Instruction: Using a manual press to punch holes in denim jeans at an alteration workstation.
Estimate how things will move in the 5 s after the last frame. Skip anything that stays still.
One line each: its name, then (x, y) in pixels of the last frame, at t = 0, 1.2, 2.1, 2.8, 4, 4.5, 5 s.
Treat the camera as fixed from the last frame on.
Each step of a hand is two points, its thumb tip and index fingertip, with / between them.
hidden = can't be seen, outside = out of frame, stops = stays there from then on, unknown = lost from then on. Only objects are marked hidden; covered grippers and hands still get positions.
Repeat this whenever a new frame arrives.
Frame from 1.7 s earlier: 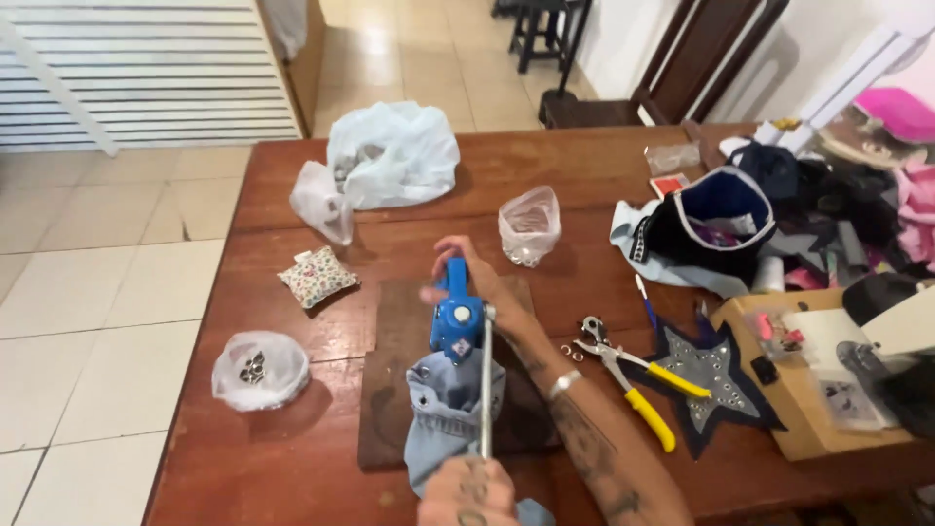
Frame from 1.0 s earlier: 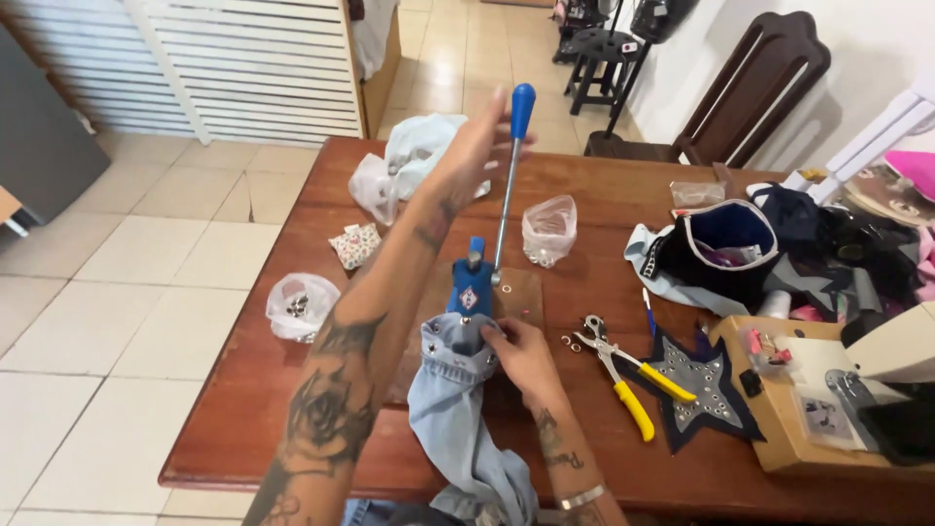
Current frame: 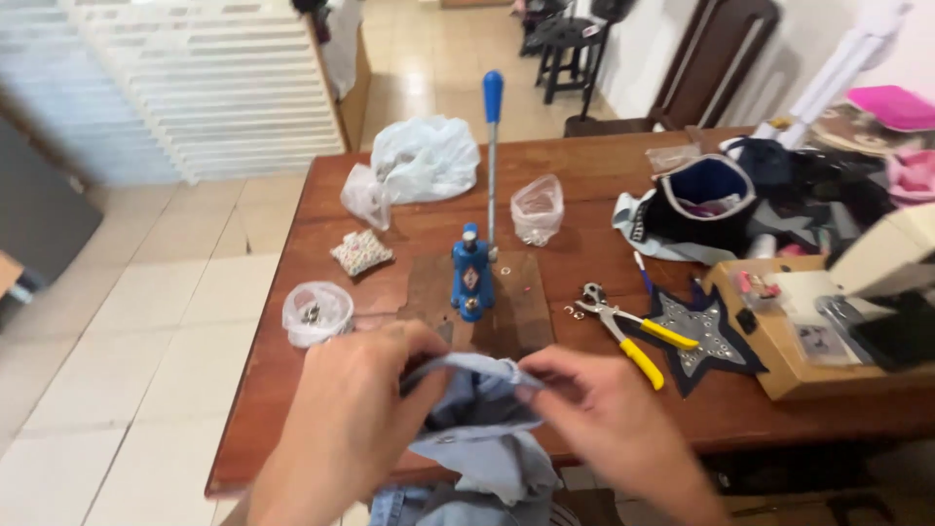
light blue denim jeans: (475, 431) (472, 474) (463, 495) (506, 504) (497, 486) (500, 486) (494, 498)
dark blue thread snips: (697, 291) (697, 291) (697, 291) (697, 291) (673, 253) (568, 465) (548, 474)
left hand: (444, 376)/(444, 372) (466, 445)/(465, 458) (468, 466)/(479, 478) (466, 482)/(488, 485) (494, 468)/(505, 475) (513, 470)/(530, 475) (518, 475)/(525, 488)
right hand: (519, 393)/(513, 377) (475, 456)/(473, 453) (480, 471)/(485, 482) (625, 355)/(626, 344) (679, 264)/(686, 257) (570, 474)/(569, 445) (553, 495)/(553, 456)

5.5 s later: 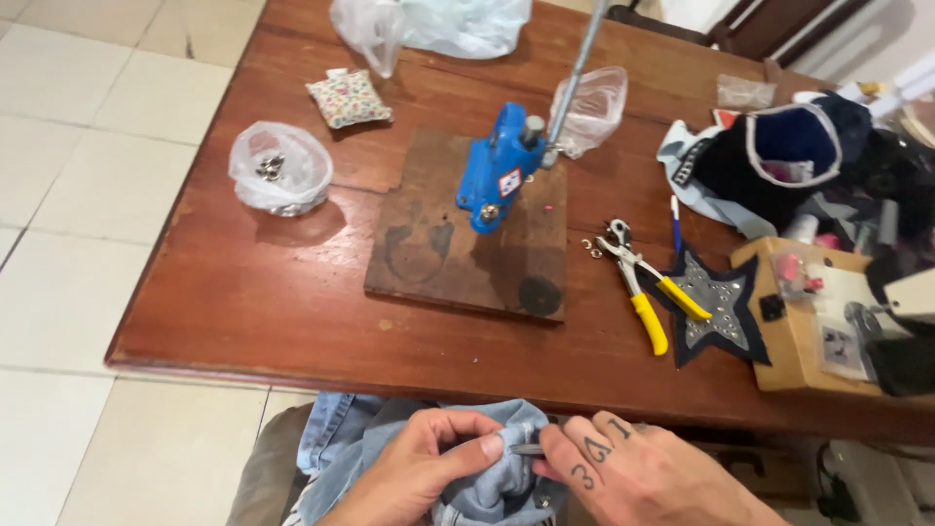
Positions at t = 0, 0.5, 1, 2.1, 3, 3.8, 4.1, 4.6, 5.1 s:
light blue denim jeans: (489, 482) (486, 488) (491, 491) (496, 489) (498, 484) (497, 490) (498, 493) (495, 502) (496, 514)
dark blue thread snips: (533, 450) (536, 462) (551, 460) (555, 466) (564, 453) (555, 459) (555, 468) (557, 477) (562, 487)
left hand: (505, 440)/(509, 447) (512, 456)/(519, 453) (520, 460)/(523, 463) (528, 457)/(532, 457) (523, 448)/(527, 451) (524, 449)/(527, 452) (529, 459)/(535, 460) (532, 472)/(534, 470) (540, 485)/(542, 493)
right hand: (539, 469)/(545, 431) (546, 482)/(547, 447) (556, 486)/(560, 441) (558, 488)/(559, 456) (561, 476)/(578, 446) (554, 481)/(568, 449) (560, 486)/(568, 456) (559, 495)/(574, 458) (570, 500)/(575, 476)

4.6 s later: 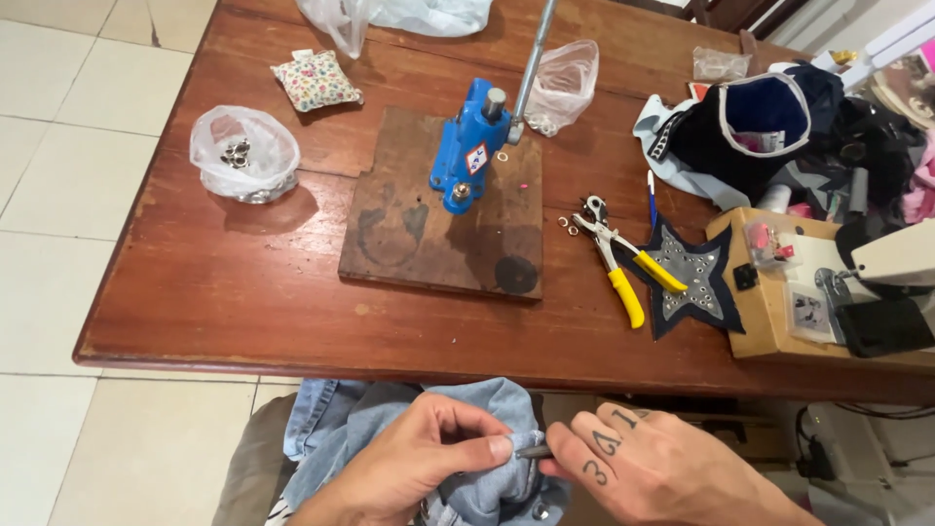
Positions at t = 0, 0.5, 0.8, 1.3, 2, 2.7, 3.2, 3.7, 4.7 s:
light blue denim jeans: (479, 479) (480, 491) (482, 487) (485, 489) (488, 488) (496, 464) (494, 481) (495, 495) (499, 492)
dark blue thread snips: (538, 451) (543, 461) (549, 459) (538, 460) (572, 429) (610, 414) (559, 451) (557, 465) (569, 469)
left hand: (514, 449)/(517, 447) (522, 460)/(525, 468) (522, 455)/(526, 456) (524, 458)/(528, 465) (518, 453)/(520, 462) (506, 426)/(512, 432) (522, 443)/(529, 441) (529, 459)/(536, 456) (528, 453)/(536, 458)
right hand: (541, 470)/(555, 433) (551, 473)/(556, 451) (557, 481)/(559, 451) (543, 475)/(560, 459) (520, 476)/(524, 437) (601, 442)/(585, 404) (557, 474)/(600, 445) (555, 487)/(595, 464) (570, 484)/(587, 488)

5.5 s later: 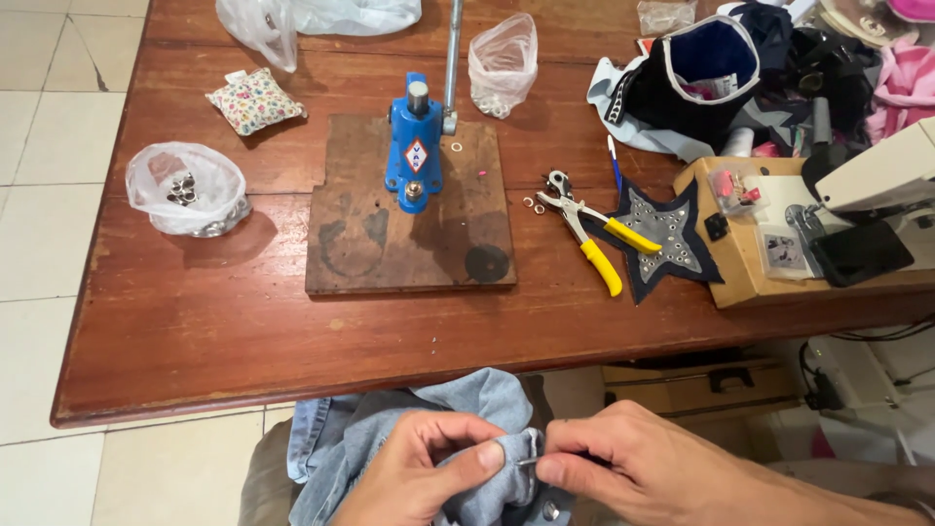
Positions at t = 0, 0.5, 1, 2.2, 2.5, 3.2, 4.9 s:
dark blue thread snips: (535, 460) (547, 453) (540, 452) (549, 446) (546, 450) (541, 452) (635, 189)
right hand: (540, 466)/(568, 482) (543, 481)/(564, 448) (536, 470)/(566, 456) (553, 466)/(586, 448) (549, 467)/(587, 465) (547, 466)/(573, 465) (224, 204)/(215, 206)

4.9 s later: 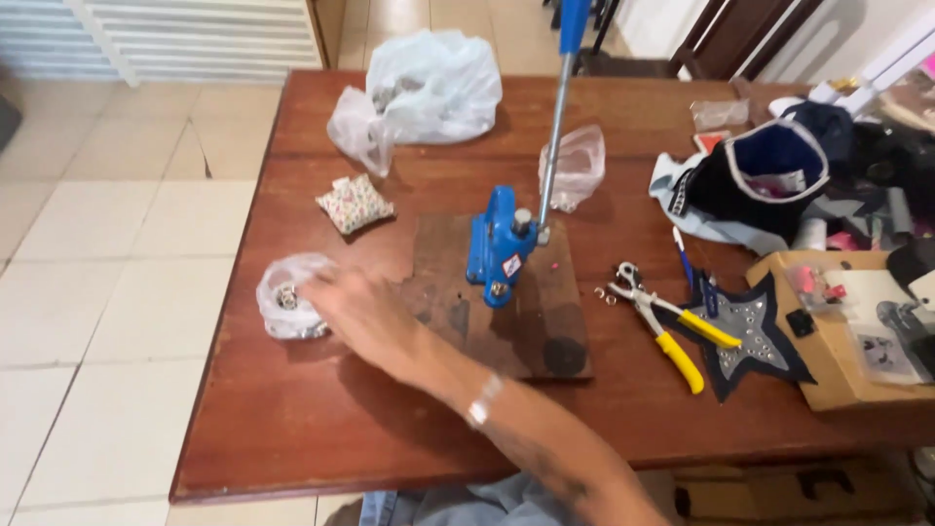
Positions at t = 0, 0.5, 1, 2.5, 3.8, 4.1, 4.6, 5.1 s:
light blue denim jeans: hidden hidden (498, 501) (493, 387) (498, 390) (498, 401) (502, 384) (498, 393)
right hand: (319, 303)/(311, 305) (493, 294)/(500, 289) (535, 300)/(541, 298) (495, 266)/(496, 282) (502, 274)/(514, 275) (497, 277)/(505, 276) (536, 236)/(534, 228) (508, 285)/(518, 280)

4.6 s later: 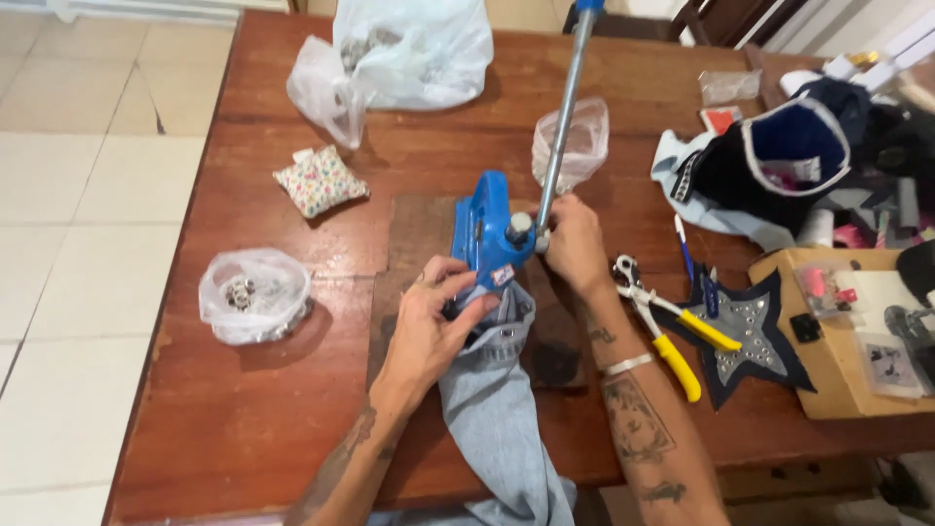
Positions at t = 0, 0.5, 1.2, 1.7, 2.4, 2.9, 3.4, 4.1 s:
light blue denim jeans: (492, 402) (488, 408) (491, 417) stops
small silver washer ring: hidden (509, 284) (496, 289) (491, 288) (493, 285) (490, 288) (496, 291) hidden
right hand: (530, 224)/(528, 215) (501, 287)/(513, 282) (483, 287)/(492, 266) (486, 295)/(508, 220) (487, 283)/(533, 260) (492, 279)/(505, 267) (490, 293)/(501, 248) (548, 235)/(542, 219)

